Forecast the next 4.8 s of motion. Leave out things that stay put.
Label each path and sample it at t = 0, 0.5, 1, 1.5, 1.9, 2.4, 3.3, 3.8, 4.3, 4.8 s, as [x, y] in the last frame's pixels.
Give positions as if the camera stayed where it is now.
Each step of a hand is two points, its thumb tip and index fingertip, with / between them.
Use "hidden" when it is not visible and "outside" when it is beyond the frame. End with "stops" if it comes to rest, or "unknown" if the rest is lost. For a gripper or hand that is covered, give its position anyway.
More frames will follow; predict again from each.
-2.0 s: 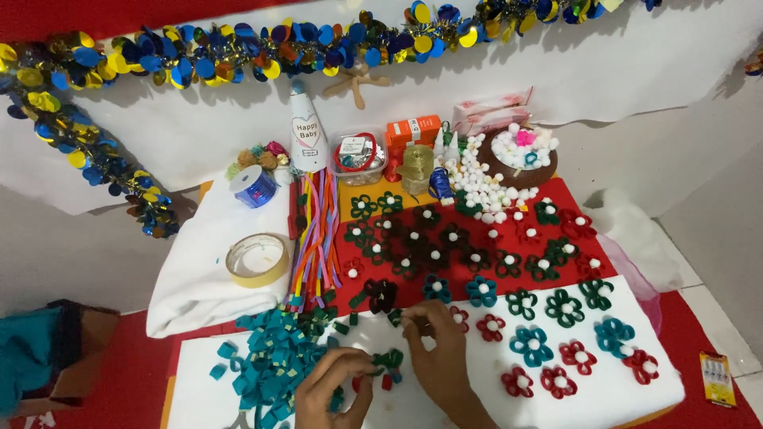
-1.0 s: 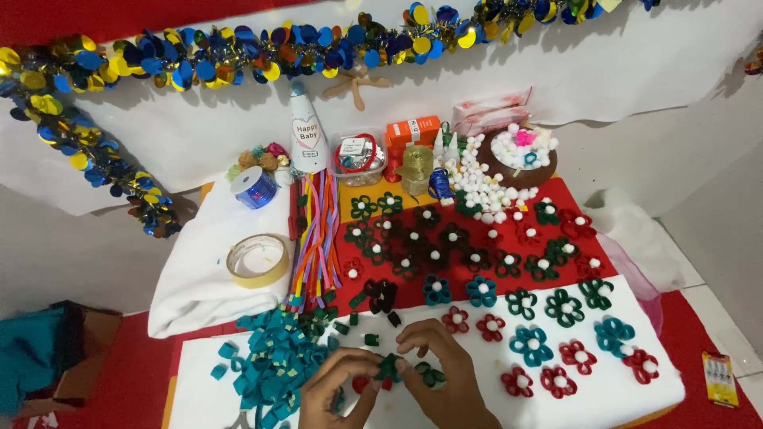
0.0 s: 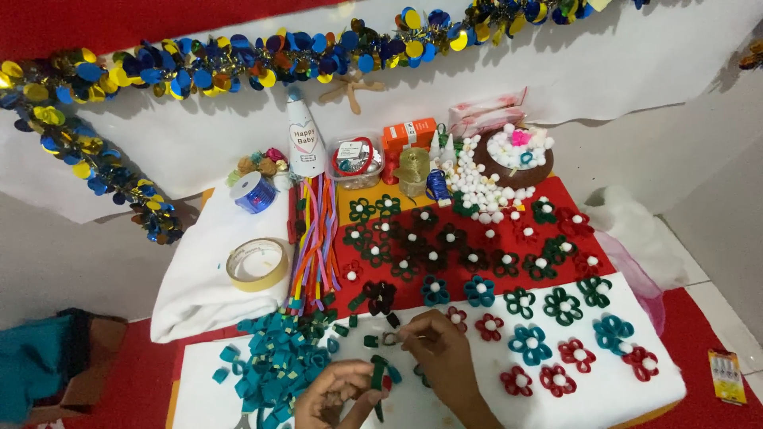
dark green felt strip: [378, 379] [398, 383] [412, 368] [421, 379] [410, 377] [421, 368] [421, 371] [421, 371] [421, 371] hidden
dark green felt loop: [391, 340] [385, 338] [385, 338] [385, 338] [385, 338] [385, 338] [385, 338] [385, 338] [393, 337] [414, 362]
left hand: [382, 389]/[373, 370] [406, 386]/[393, 371] [404, 379]/[401, 371] [415, 375]/[406, 366] [413, 387]/[404, 372] [355, 374]/[357, 367] [356, 368]/[351, 350] [382, 351]/[370, 340] [386, 350]/[383, 346] [410, 372]/[408, 371]
right hand: [404, 331]/[404, 333] [403, 353]/[398, 357] [428, 345]/[428, 354] [420, 355]/[417, 366] [423, 360]/[413, 358] [402, 402]/[426, 414] outside unknown

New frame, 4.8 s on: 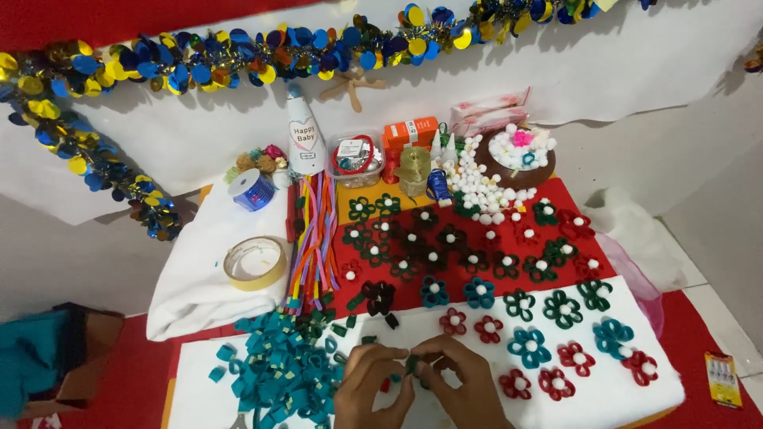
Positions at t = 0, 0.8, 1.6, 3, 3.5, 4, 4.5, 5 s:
dark green felt loop: hidden hidden [322, 378] [397, 367] [422, 388] [433, 360] hidden hidden
left hand: [409, 373]/[407, 372] [394, 366]/[398, 358] [331, 361]/[330, 351] [390, 365]/[398, 354] [415, 384]/[423, 373] [420, 378]/[423, 357] [425, 400]/[435, 352] [413, 373]/[436, 355]
right hand: [421, 360]/[411, 352] [433, 361]/[423, 355] [435, 359]/[433, 358] [410, 372]/[413, 375] [426, 376]/[409, 364] [447, 362]/[446, 362] [461, 362]/[460, 354] [456, 367]/[458, 367]

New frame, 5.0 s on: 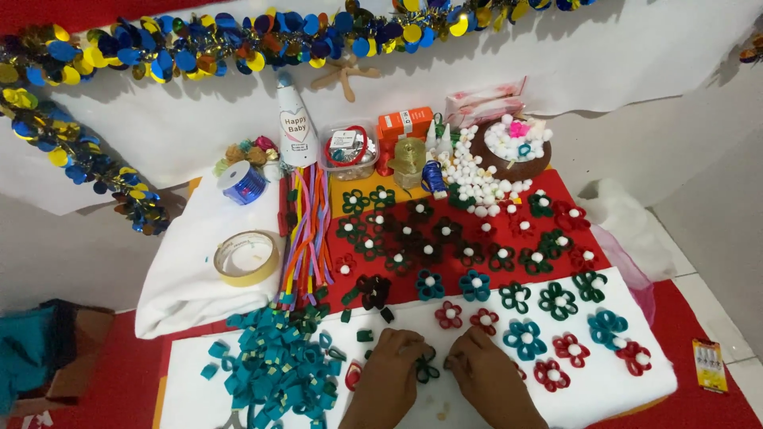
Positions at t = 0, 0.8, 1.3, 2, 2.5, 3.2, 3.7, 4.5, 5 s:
small white pom-pom: hidden hidden hidden hidden hidden [481, 178] [425, 363] stops
left hand: [407, 367]/[430, 349] [403, 372]/[421, 351] [400, 373]/[423, 339] [354, 380]/[354, 366] [369, 394]/[363, 384] [368, 390]/[359, 381] [364, 391]/[359, 379] [385, 399]/[373, 382] [411, 383]/[421, 334]
right hand: [451, 361]/[453, 361] [437, 357]/[440, 358] [441, 358]/[433, 349] [516, 277]/[510, 274] [484, 188]/[463, 177] [480, 181]/[479, 175] [428, 369]/[419, 356] [451, 363]/[438, 347] [445, 376]/[439, 354]

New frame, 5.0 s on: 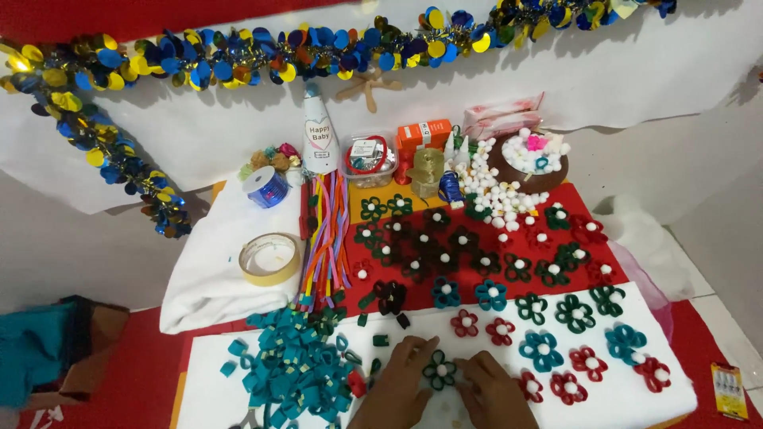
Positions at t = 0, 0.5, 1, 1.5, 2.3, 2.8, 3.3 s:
dark green felt flower: [439, 371] [439, 372] [439, 372] [437, 372] [435, 371] [435, 375] [483, 373]
left hand: [426, 390]/[436, 341] [431, 386]/[441, 356] [412, 392]/[416, 344] [363, 400]/[353, 365] [370, 404]/[358, 373] [371, 408]/[356, 377] [372, 403]/[364, 379]
right hand: [459, 384]/[453, 363] [460, 386]/[451, 362] [453, 393]/[440, 357] [456, 373]/[447, 368] [430, 388]/[426, 348] [435, 386]/[427, 365] [479, 382]/[476, 354]

